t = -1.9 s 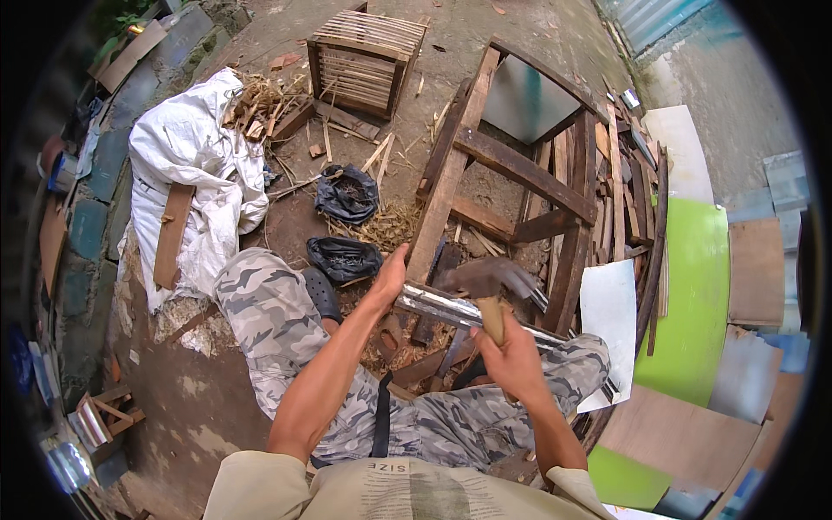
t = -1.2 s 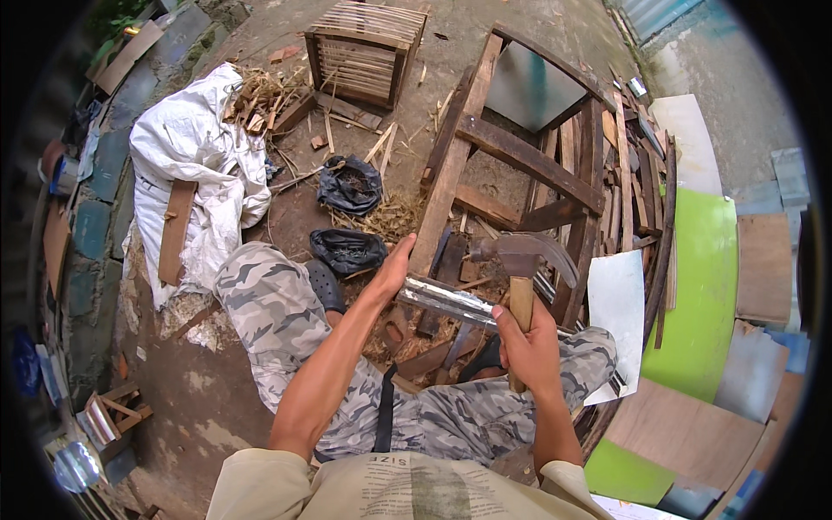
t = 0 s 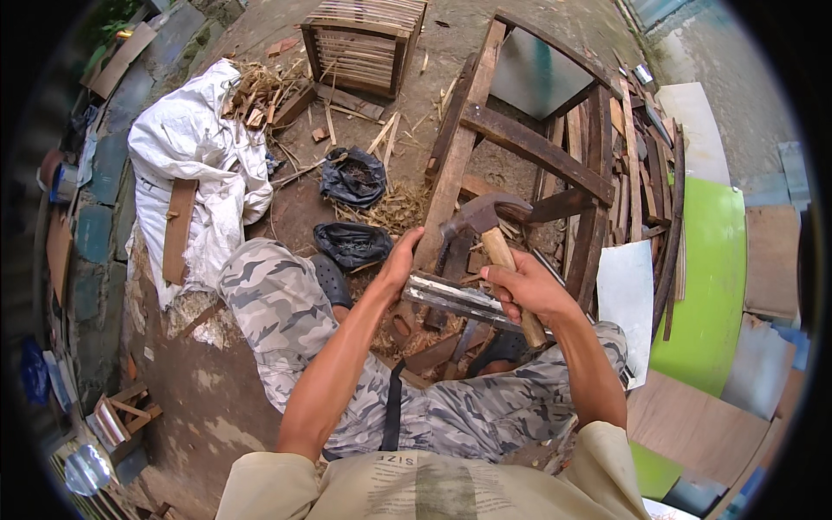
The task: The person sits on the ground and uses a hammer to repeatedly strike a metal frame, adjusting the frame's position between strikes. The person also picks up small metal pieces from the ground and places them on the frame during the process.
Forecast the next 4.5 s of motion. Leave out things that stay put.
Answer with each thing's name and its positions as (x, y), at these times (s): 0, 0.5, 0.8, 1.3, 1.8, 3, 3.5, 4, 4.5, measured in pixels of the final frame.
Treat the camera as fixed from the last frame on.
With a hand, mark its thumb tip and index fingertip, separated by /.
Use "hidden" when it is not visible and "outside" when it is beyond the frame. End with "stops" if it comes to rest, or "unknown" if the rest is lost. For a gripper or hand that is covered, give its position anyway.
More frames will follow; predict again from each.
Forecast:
claw hammer with wooden handle: (494, 242) (492, 261) (510, 305) (493, 289) (545, 297) (573, 280) (562, 318) (470, 315) (476, 306)
left hand: (418, 231)/(435, 237) (415, 227)/(434, 237) (415, 224)/(430, 234) (417, 223)/(426, 230) (414, 225)/(427, 233) (410, 224)/(419, 228) (410, 221)/(421, 230) (409, 222)/(425, 231) (406, 228)/(419, 235)
right hand: (482, 279)/(490, 284) (486, 293)/(496, 298) (489, 318)/(500, 308) (482, 312)/(487, 312) (503, 316)/(511, 308) (517, 308)/(524, 302) (500, 328)/(511, 315) (477, 333)/(490, 318) (480, 338)/(489, 321)

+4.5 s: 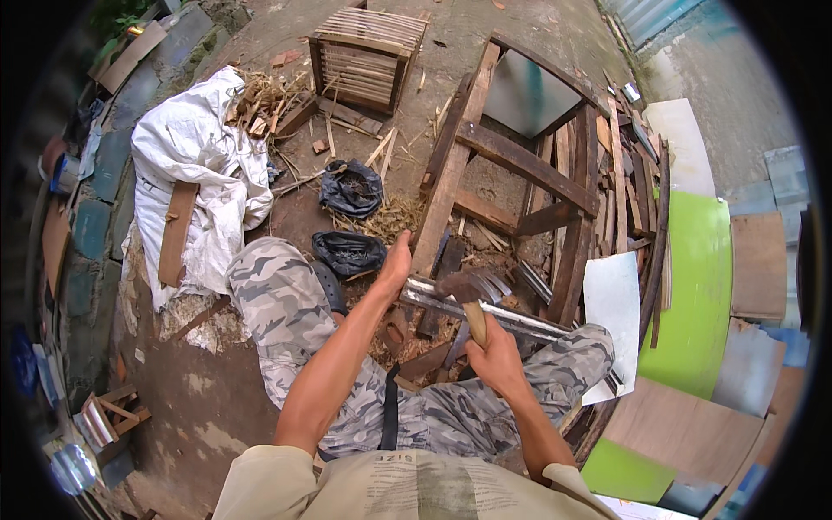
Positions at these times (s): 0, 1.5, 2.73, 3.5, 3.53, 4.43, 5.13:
claw hammer with wooden handle: (473, 308) (573, 316) (467, 329) (455, 326) (465, 324) (541, 293) (521, 288)
left hand: (407, 236)/(418, 244) (414, 234)/(421, 247) (424, 212)/(445, 244) (424, 217)/(443, 245) (422, 217)/(441, 245) (414, 233)/(430, 254) (434, 283)/(428, 300)
right hand: (476, 338)/(485, 323) (531, 330)/(538, 327) (447, 346)/(463, 338) (443, 340)/(455, 344) (450, 337)/(463, 342) (524, 308)/(530, 311) (510, 302)/(519, 297)

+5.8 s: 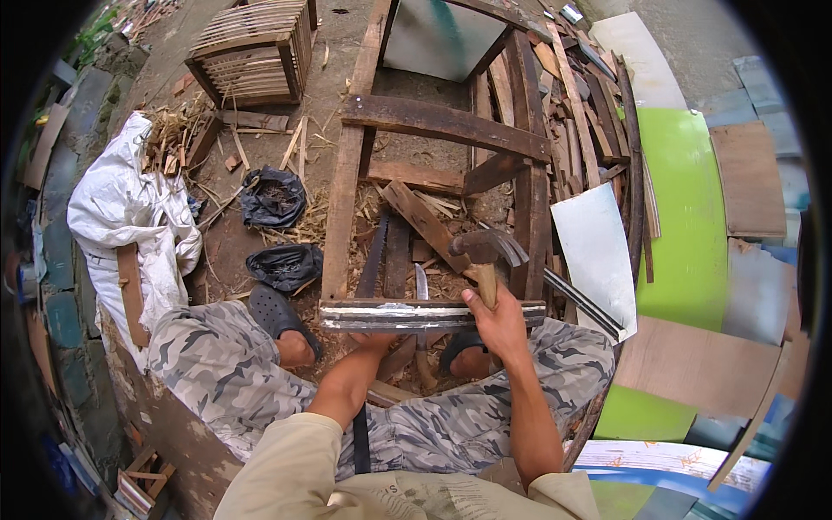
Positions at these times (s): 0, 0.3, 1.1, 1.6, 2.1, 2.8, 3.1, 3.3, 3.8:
claw hammer with wooden handle: (486, 270) (478, 262) (452, 252) (455, 246) (452, 250) (417, 291) (429, 298) stops
dark wooden block: hidden hidden (305, 282) (280, 281) (311, 281) (327, 281) (334, 281) (338, 279) (347, 290)
left hand: (391, 315)/(368, 306) (385, 311)/(374, 301) (318, 297)/(296, 269) (293, 290)/(269, 263) (306, 274)/(305, 260) (309, 268)/(324, 259) (322, 271)/(331, 261) (330, 272)/(337, 262) (332, 271)/(344, 262)
right hand: (463, 292)/(474, 285) (457, 283)/(470, 283) (437, 282)/(451, 264) (440, 272)/(453, 270) (436, 279)/(453, 269) (433, 317)/(434, 282) (450, 318)/(446, 282) (451, 317)/(451, 284) (450, 318)/(445, 283)

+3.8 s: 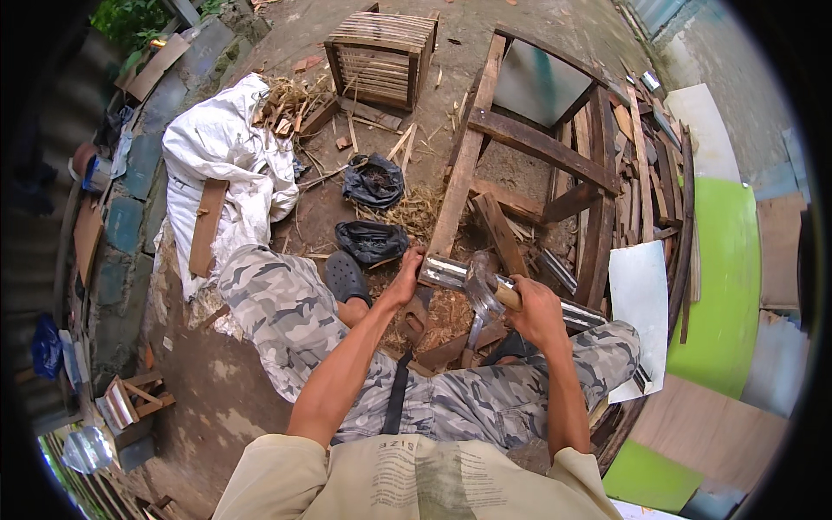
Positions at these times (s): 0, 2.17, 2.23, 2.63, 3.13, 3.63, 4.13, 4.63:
claw hammer with wooden handle: (498, 291) (466, 305) (459, 306) (461, 296) (452, 285) (502, 283) (480, 302) (463, 281)
left hand: (414, 253)/(425, 251) (430, 221)/(448, 239) (430, 224)/(447, 241) (431, 211)/(452, 237) (421, 214)/(447, 237) (423, 213)/(450, 235) (431, 217)/(452, 234) (425, 213)/(448, 236)
right hand: (508, 311)/(512, 278) (460, 319)/(477, 311) (453, 320)/(470, 315) (451, 308)/(464, 307) (444, 303)/(462, 308) (475, 297)/(484, 297) (454, 312)/(471, 305) (456, 302)/(470, 307)

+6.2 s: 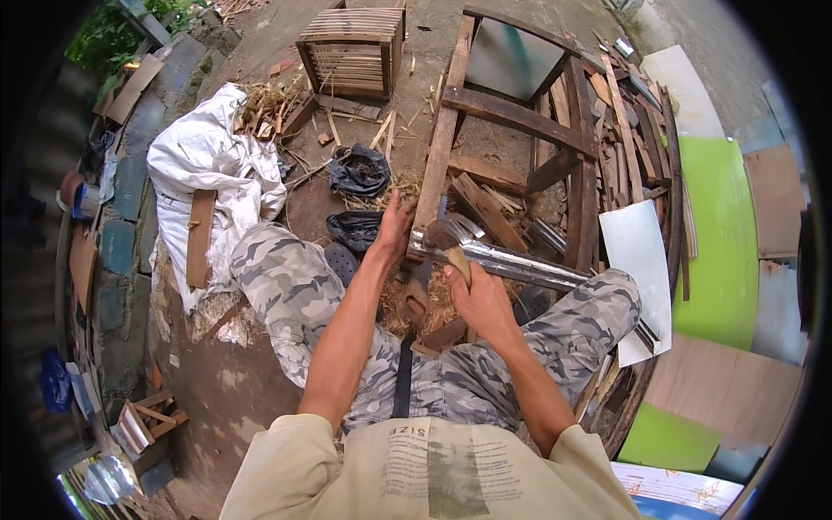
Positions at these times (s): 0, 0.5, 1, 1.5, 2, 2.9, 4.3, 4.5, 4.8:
claw hammer with wooden handle: (455, 253) (448, 254) (487, 227) (441, 202) (433, 204) (431, 201) (421, 196) (422, 193) (459, 208)
small nail: hidden hidden hidden hidden hidden hidden hidden (350, 208) (396, 213)
left hand: (397, 187)/(424, 202) (400, 191)/(423, 203) (420, 204)/(412, 213) (358, 225)/(355, 233) (363, 240)/(359, 241) (363, 236)/(355, 230) (353, 231)/(353, 229) (346, 209)/(347, 205) (393, 202)/(393, 186)
right hand: (449, 271)/(466, 278) (439, 273)/(459, 279) (465, 255)/(490, 255) (428, 232)/(452, 229) (426, 234)/(447, 227) (426, 228)/(448, 222) (422, 224)/(441, 219) (420, 218)/(437, 214) (448, 232)/(466, 234)

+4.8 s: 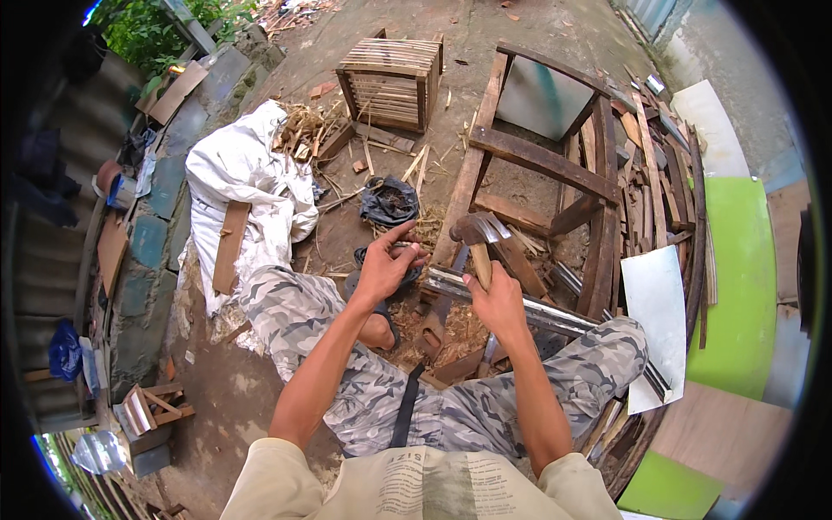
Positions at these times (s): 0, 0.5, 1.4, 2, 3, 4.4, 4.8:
claw hammer with wooden handle: (480, 252) (503, 275) (494, 289) (471, 295) (470, 297) (513, 297) (514, 293)
small nail: (419, 252) (437, 261) (444, 265) (441, 271) (444, 272) hidden hidden
left hand: (416, 241)/(418, 226) (436, 265)/(434, 259) (439, 271)/(442, 262) (439, 276)/(441, 266) (438, 278)/(441, 268) (447, 234)/(466, 251) (443, 232)/(462, 249)
right hand: (466, 275)/(485, 278) (486, 293)/(502, 299) (467, 308)/(487, 308) (463, 320)/(478, 313) (465, 321)/(481, 308) (477, 309)/(495, 303) (482, 305)/(499, 291)

